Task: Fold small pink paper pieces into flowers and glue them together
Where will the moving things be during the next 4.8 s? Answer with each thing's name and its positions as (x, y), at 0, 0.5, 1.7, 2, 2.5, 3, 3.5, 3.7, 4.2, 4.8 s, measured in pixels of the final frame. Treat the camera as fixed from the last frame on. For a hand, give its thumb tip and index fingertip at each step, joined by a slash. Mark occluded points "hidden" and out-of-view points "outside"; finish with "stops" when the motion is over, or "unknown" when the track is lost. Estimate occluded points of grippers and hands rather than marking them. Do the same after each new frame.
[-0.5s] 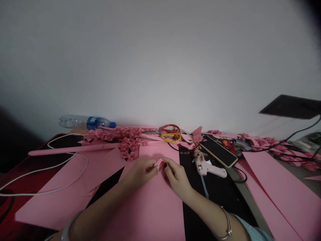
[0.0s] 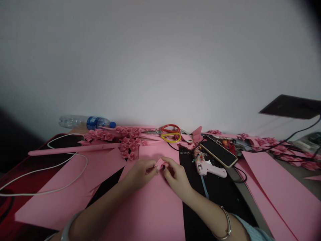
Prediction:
small folded pink paper piece: (160, 164) (159, 163) (160, 170) (160, 170) (158, 168) (157, 168) (156, 168) (158, 168) (160, 177) (162, 176)
left hand: (159, 165)/(152, 175) (158, 166)/(153, 175) (165, 170)/(158, 175) (165, 169)/(159, 175) (161, 162)/(161, 166) (162, 163)/(162, 167) (161, 162)/(162, 167) (163, 164)/(162, 170) (164, 175)/(161, 181) (165, 175)/(168, 179)
right hand: (164, 169)/(158, 160) (165, 169)/(159, 161) (167, 166)/(159, 163) (167, 166)/(161, 166) (167, 169)/(158, 163) (166, 172)/(157, 163) (166, 172)/(156, 162) (168, 165)/(161, 163) (161, 165)/(166, 180) (164, 163)/(167, 178)

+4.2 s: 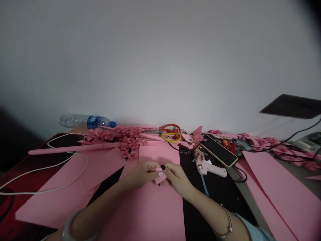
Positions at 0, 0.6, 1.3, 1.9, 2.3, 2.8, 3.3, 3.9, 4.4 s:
small folded pink paper piece: (160, 176) (163, 176) (161, 165) (160, 165) (161, 165) (160, 165) (161, 164) (159, 167) (160, 167)
left hand: (165, 174)/(161, 180) (165, 174)/(168, 179) (158, 163)/(161, 163) (160, 164)/(159, 171) (156, 165)/(161, 168) (153, 165)/(161, 160) (156, 163)/(161, 158) (160, 161)/(155, 176) (162, 163)/(157, 178)

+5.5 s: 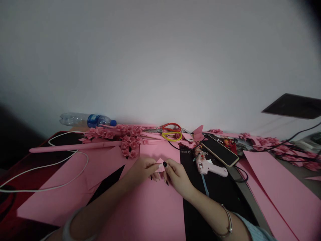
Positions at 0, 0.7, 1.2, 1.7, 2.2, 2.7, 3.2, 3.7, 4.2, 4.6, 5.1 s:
left hand: (162, 164)/(159, 176) (161, 163)/(158, 176) (161, 165)/(158, 172) (159, 164)/(158, 173) (160, 163)/(157, 173) (157, 163)/(154, 168) (158, 165)/(158, 170) (161, 163)/(158, 165) (161, 164)/(161, 163) (164, 167)/(163, 170) (164, 166)/(164, 167)
right hand: (163, 163)/(164, 172) (160, 169)/(165, 174) (161, 165)/(165, 168) (162, 163)/(167, 167) (163, 162)/(167, 166) (161, 165)/(166, 169) (160, 167)/(164, 171) (162, 169)/(161, 156) (163, 167)/(159, 158) (165, 165)/(160, 165) (165, 165)/(166, 171)

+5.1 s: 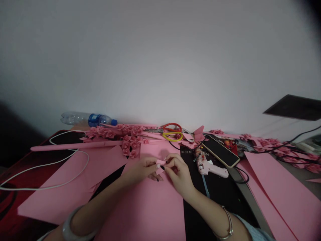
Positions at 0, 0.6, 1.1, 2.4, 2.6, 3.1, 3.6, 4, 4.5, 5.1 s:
left hand: (165, 167)/(165, 167) (166, 168)/(161, 172) (164, 170)/(161, 174) (166, 169)/(161, 173) (166, 167)/(163, 171) (166, 170)/(159, 174) (164, 166)/(162, 170) (167, 168)/(161, 170) (164, 164)/(159, 169) (164, 166)/(158, 170)

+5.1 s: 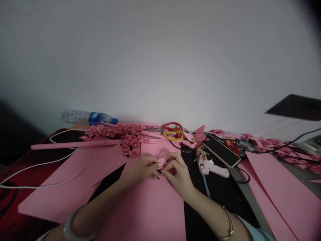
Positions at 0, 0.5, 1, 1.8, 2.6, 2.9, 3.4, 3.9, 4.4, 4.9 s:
small folded pink paper piece: (162, 163) (161, 162) (161, 164) (161, 164) (162, 162) (162, 162) (163, 161) (160, 163) (161, 167) (162, 175)
left hand: (164, 166)/(159, 170) (165, 168)/(153, 169) (166, 169)/(157, 169) (167, 167)/(159, 170) (166, 165)/(162, 169) (165, 165)/(161, 169) (165, 165)/(161, 169) (165, 167)/(161, 168) (165, 171)/(163, 173) (163, 178)/(163, 183)
right hand: (163, 168)/(165, 173) (162, 169)/(163, 173) (166, 165)/(165, 170) (165, 165)/(169, 174) (165, 164)/(169, 171) (167, 164)/(169, 170) (165, 164)/(170, 171) (165, 165)/(168, 173) (166, 163)/(167, 170) (164, 167)/(169, 176)

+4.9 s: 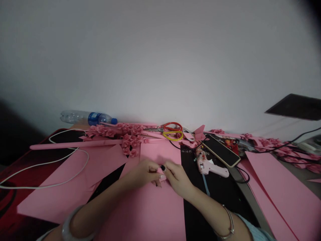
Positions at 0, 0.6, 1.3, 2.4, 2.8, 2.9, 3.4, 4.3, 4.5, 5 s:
small folded pink paper piece: (162, 175) (161, 166) (161, 165) (162, 172) (163, 172) (163, 170) (161, 166) (163, 177) (163, 179) (164, 174)
left hand: (163, 178)/(163, 183) (165, 168)/(161, 172) (162, 167)/(162, 171) (163, 174)/(163, 179) (166, 171)/(164, 178) (166, 169)/(164, 177) (166, 167)/(165, 171) (166, 177)/(165, 183) (165, 179)/(164, 186) (166, 177)/(163, 183)
right hand: (164, 167)/(169, 176) (169, 161)/(165, 162) (165, 166)/(163, 164) (163, 166)/(164, 172) (164, 165)/(164, 170) (165, 164)/(163, 169) (171, 162)/(159, 165) (160, 167)/(169, 177) (160, 168)/(170, 179) (165, 162)/(169, 174)

